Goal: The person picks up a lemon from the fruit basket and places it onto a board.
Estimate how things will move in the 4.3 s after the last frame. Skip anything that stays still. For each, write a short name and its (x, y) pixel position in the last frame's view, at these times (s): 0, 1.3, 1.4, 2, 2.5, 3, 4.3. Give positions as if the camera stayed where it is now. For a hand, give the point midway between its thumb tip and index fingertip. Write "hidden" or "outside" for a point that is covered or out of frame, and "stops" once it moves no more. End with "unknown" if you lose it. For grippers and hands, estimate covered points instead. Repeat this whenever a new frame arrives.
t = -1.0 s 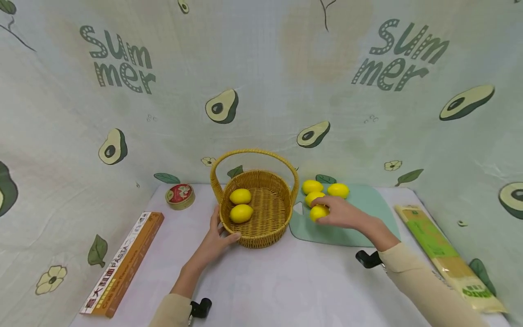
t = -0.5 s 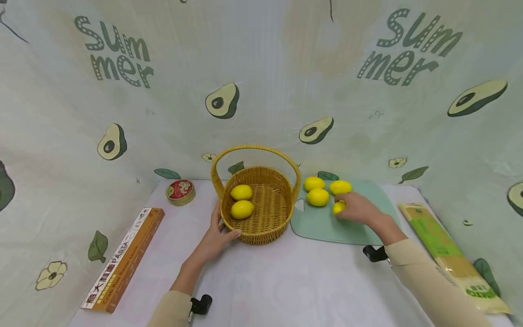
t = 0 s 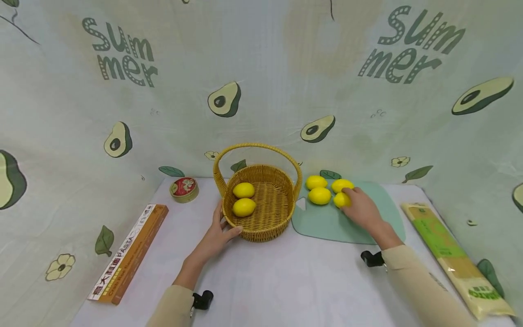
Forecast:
right hand: (347, 202) (345, 201) (340, 200) (295, 214) (262, 216) (248, 215) (237, 219)

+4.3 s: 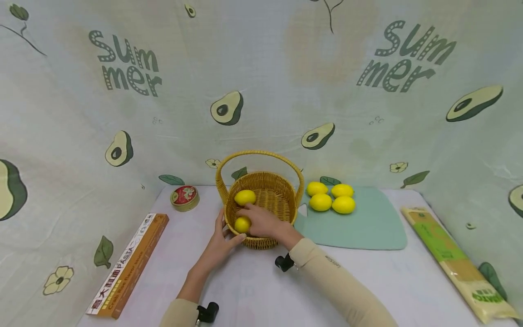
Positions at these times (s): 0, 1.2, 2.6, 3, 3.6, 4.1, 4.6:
yellow lemon: (243, 223) (300, 217) (325, 221) stops
right hand: (240, 226) (297, 220) (327, 221) (328, 221) (325, 216) (308, 213) (283, 208)

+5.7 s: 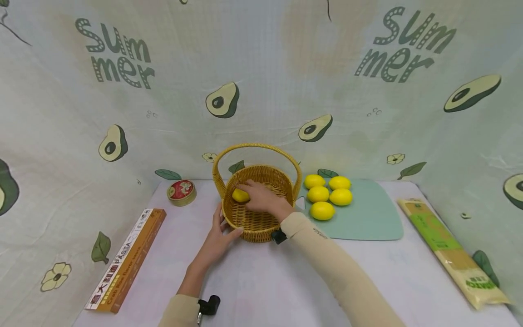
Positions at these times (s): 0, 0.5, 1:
yellow lemon: (241, 194) (239, 211) (243, 218)
right hand: (240, 198) (236, 211) (242, 218)

